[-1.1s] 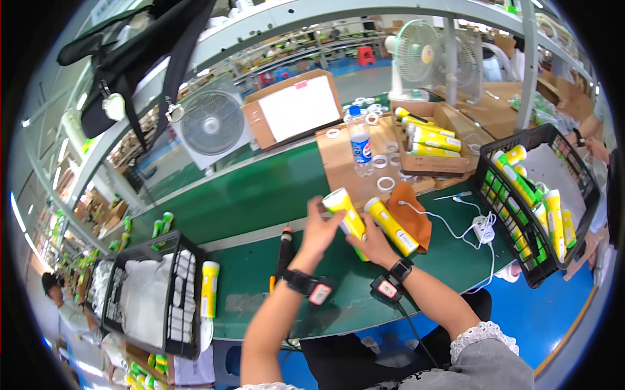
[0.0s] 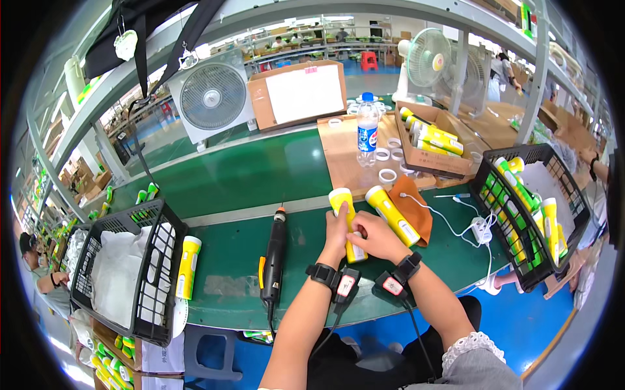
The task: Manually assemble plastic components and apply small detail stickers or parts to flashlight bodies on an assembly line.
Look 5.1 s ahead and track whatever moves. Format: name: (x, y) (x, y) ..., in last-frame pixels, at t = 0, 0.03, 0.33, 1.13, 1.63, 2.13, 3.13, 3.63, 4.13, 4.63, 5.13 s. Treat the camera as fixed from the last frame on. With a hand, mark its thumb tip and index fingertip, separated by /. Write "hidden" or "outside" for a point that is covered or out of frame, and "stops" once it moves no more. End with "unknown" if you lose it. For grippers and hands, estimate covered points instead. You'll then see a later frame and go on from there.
yellow and green flashlight: (349, 223) (348, 223) (342, 221) (362, 233) (364, 233) (364, 233) (348, 225) (359, 217) (357, 221) (363, 215) (363, 216)
left hand: (342, 203)/(343, 210) (341, 202)/(342, 210) (328, 197)/(334, 199) (374, 233)/(375, 219) (381, 225)/(379, 217) (379, 237)/(377, 224) (345, 204)/(349, 206) (356, 202)/(360, 194) (355, 203)/(360, 206) (377, 221)/(354, 192) (377, 223)/(366, 202)
right hand: (350, 235)/(358, 234) (350, 235)/(357, 235) (369, 240)/(351, 213) (355, 215)/(349, 199) (352, 207)/(351, 197) (347, 218)/(356, 207) (357, 267)/(367, 257) (369, 261)/(383, 250) (407, 200)/(406, 196) (379, 206)/(378, 200) (385, 206)/(383, 203)

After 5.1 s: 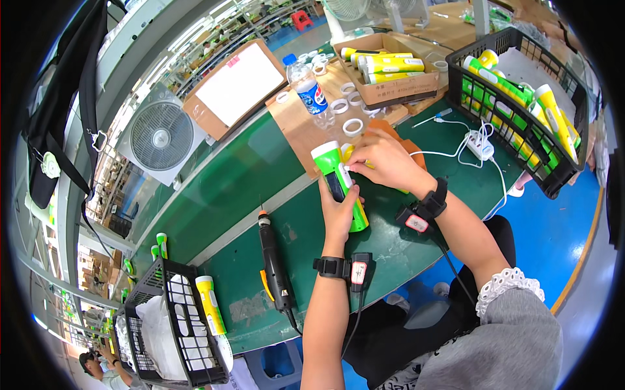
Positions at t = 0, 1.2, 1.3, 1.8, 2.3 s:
orange cloth: (396, 143) (396, 143) (396, 143) (394, 134) (366, 159)
left hand: (358, 187)/(338, 169) (340, 182)/(326, 169) (345, 182)/(325, 169) (352, 191)/(330, 177) (362, 185)/(332, 165)
right hand: (356, 168)/(354, 165) (382, 127)/(376, 122) (383, 130)/(373, 122) (358, 162)/(363, 157) (359, 158)/(356, 154)

